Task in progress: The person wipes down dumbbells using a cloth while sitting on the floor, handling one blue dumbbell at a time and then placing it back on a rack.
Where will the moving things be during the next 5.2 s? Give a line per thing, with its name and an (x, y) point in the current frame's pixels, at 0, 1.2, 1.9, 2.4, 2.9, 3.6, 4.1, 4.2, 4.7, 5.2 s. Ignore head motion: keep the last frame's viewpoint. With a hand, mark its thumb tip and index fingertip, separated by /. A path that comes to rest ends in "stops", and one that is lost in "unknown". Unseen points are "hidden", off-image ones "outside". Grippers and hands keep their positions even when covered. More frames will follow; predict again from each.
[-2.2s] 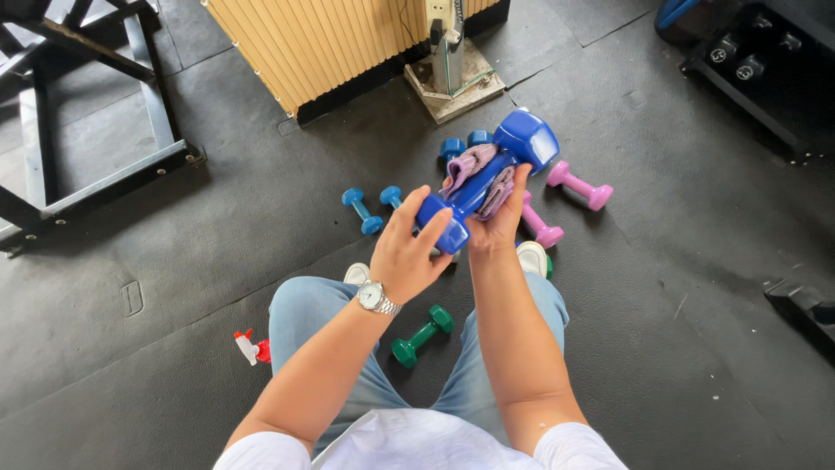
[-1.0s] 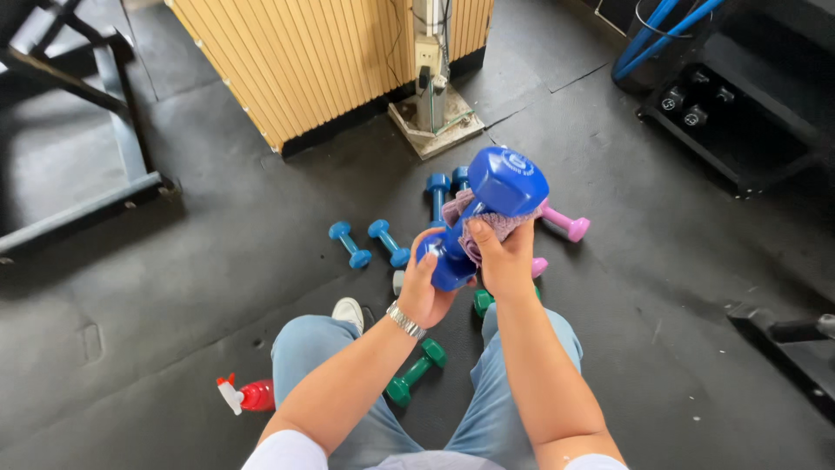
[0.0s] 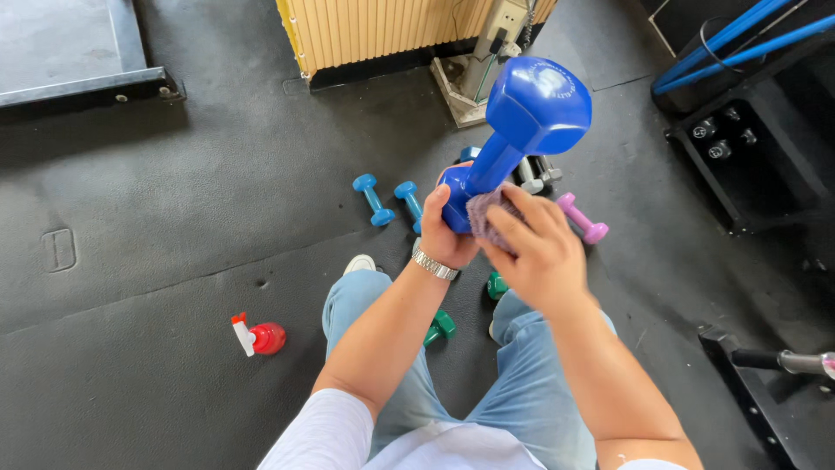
large royal blue dumbbell: (497, 159) (544, 216) (534, 193) (519, 162) (478, 181) (505, 264) (537, 332) (547, 315) (480, 249) (462, 222)
purple cloth: (491, 217) (518, 184) (466, 222) (438, 257) (492, 242) (463, 307) (486, 346) (489, 313) (532, 248) (504, 196)
left hand: (447, 191)/(471, 172) (466, 211)/(497, 195) (449, 208)/(486, 188) (417, 207)/(454, 179) (409, 206)/(441, 178) (442, 228)/(487, 202) (513, 248)/(527, 219) (530, 258)/(529, 258) (495, 244)/(512, 208) (497, 224)/(477, 229)
right hand: (488, 237)/(492, 215) (530, 213)/(518, 199) (471, 239)/(474, 232) (437, 183)/(444, 194) (509, 197)/(503, 188) (525, 271)/(479, 256) (547, 355)/(528, 318) (533, 344)/(543, 305) (540, 263)/(542, 228) (503, 251)/(503, 223)

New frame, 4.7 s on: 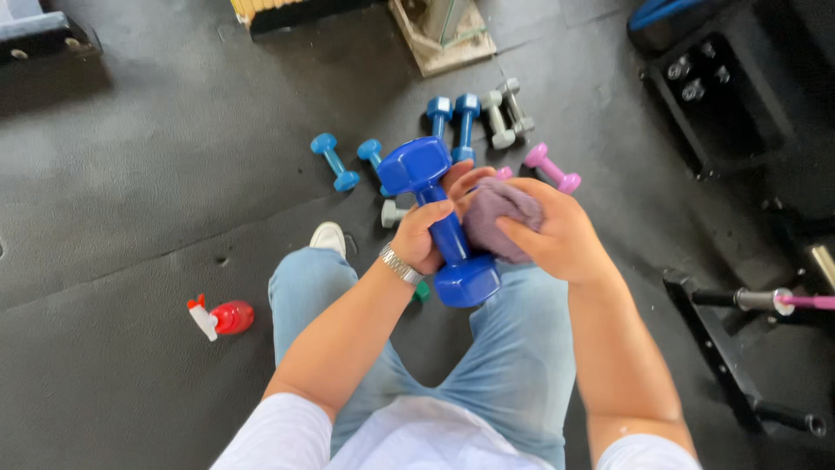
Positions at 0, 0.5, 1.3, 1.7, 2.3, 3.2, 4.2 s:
large royal blue dumbbell: (442, 222) (419, 195) (433, 198) (440, 200) (454, 200) (437, 166) (403, 195)
purple cloth: (497, 217) (458, 168) (478, 163) (484, 197) (459, 152) (489, 138) (401, 128)
left hand: (457, 216)/(474, 174) (458, 194)/(437, 201) (467, 213)/(441, 212) (461, 201)/(438, 205) (465, 217)/(447, 205) (460, 184)/(445, 176) (443, 149)/(429, 101)
right hand: (506, 233)/(506, 195) (461, 229)/(460, 198) (406, 208)/(410, 183) (481, 158)/(469, 140) (440, 166)/(432, 159) (461, 179)/(450, 165) (452, 196)/(415, 136)

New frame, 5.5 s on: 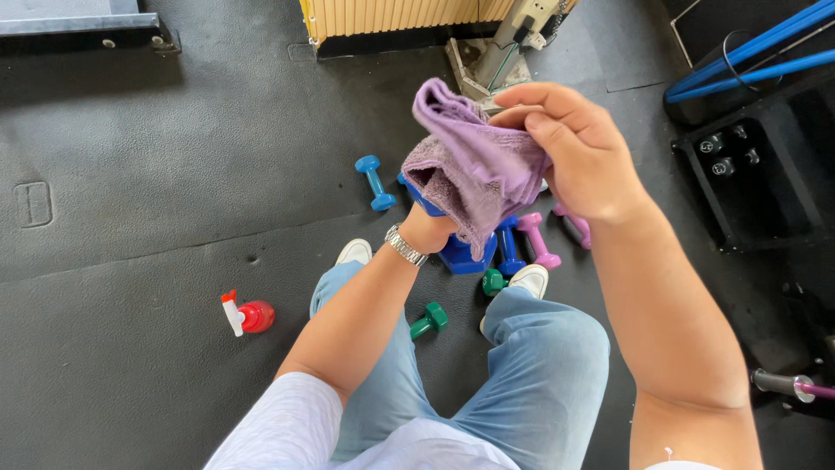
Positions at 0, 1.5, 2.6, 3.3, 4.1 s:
large royal blue dumbbell: (459, 228) (479, 259) (479, 244) (477, 226) (486, 228)
purple cloth: (475, 163) (537, 130) (547, 151) (491, 191) (513, 193)
left hand: (500, 193)/(487, 137) (503, 203)/(513, 166) (509, 245)/(505, 230) (515, 235)/(514, 190) (512, 224)/(489, 230)
right hand: (531, 131)/(498, 113) (580, 21)/(564, 6) (605, 99)/(581, 82) (462, 255)/(469, 170) (508, 239)/(516, 175)

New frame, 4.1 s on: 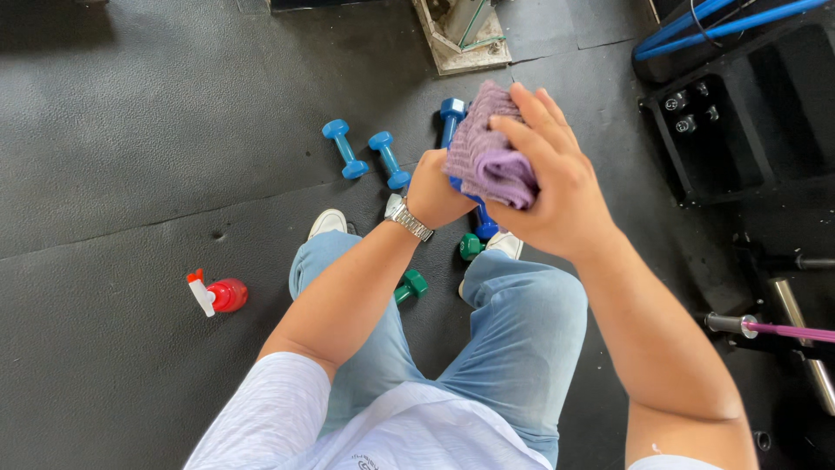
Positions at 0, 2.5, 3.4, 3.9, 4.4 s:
large royal blue dumbbell: (463, 191) (436, 194) (426, 181) (420, 181) (424, 187)
purple cloth: (493, 150) (466, 144) (450, 127) (445, 128) (449, 135)
left hand: (490, 185)/(467, 192) (483, 179)/(480, 130) (467, 171)/(460, 139) (464, 170)/(455, 127) (472, 166)/(464, 114)
right hand: (489, 199)/(497, 131) outside unknown

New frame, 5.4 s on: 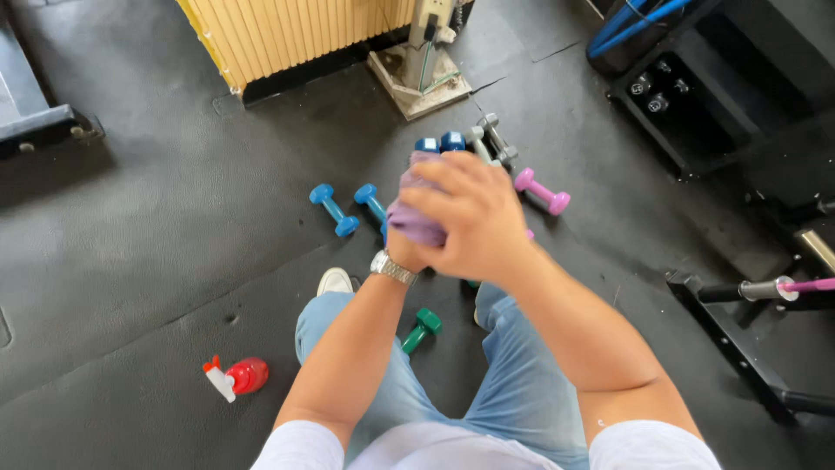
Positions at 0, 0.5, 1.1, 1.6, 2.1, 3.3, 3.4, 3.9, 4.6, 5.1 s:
large royal blue dumbbell: (410, 205) (415, 192) (421, 210) (404, 200) (390, 192) (414, 216) (416, 214) (455, 250) (396, 193) (388, 197)
purple cloth: (420, 202) (439, 210) (451, 168) (428, 204) (419, 204) (444, 188) (452, 184) (485, 179) (479, 193) (440, 229)
left hand: (464, 214)/(447, 203) (444, 216)/(428, 216) (445, 217)/(427, 220) (455, 222)/(433, 201) (410, 190)/(409, 195) (435, 216)/(429, 213) (440, 216)/(430, 207) (477, 265)/(467, 260) (404, 175)/(396, 174) (402, 179)/(392, 178)
right hand: (406, 231)/(399, 199) (420, 235)/(435, 203) (447, 192)/(447, 151) (434, 233)/(403, 206) (423, 234)/(411, 211) (442, 213)/(446, 180) (443, 197)/(461, 161) (508, 195)/(467, 181) (484, 213)/(474, 181) (450, 252)/(430, 222)

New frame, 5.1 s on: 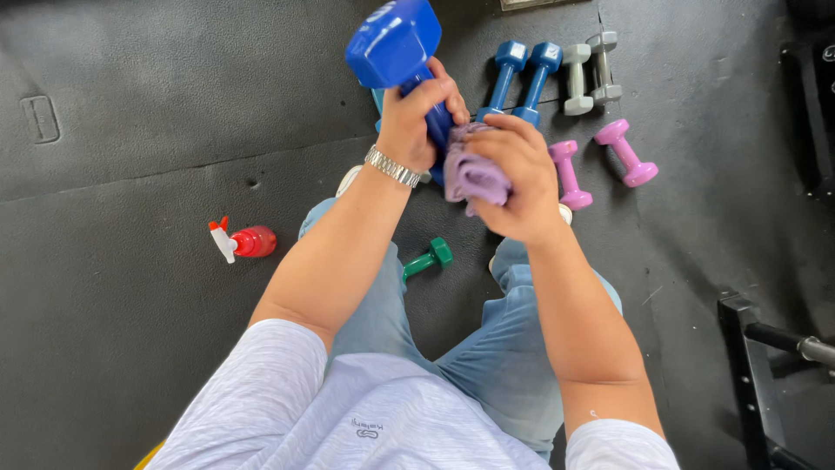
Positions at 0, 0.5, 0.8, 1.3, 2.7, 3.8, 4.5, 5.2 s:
large royal blue dumbbell: (429, 107) (420, 99) (416, 105) (412, 88) (467, 124) outside outside outside
purple cloth: (475, 170) (459, 169) (468, 155) (493, 170) (543, 100) (558, 97) stops
left hand: (453, 88)/(442, 84) (415, 66)/(408, 69) (416, 71)/(408, 70) (402, 61)/(401, 69) (484, 117)/(477, 112) outside (793, 190)/(768, 181) outside/(794, 122)
right hand: (475, 204)/(465, 158) (462, 195)/(453, 171) (468, 189)/(466, 152) (515, 135)/(492, 120) (523, 134)/(531, 108) outside outside (810, 94)/(813, 104)

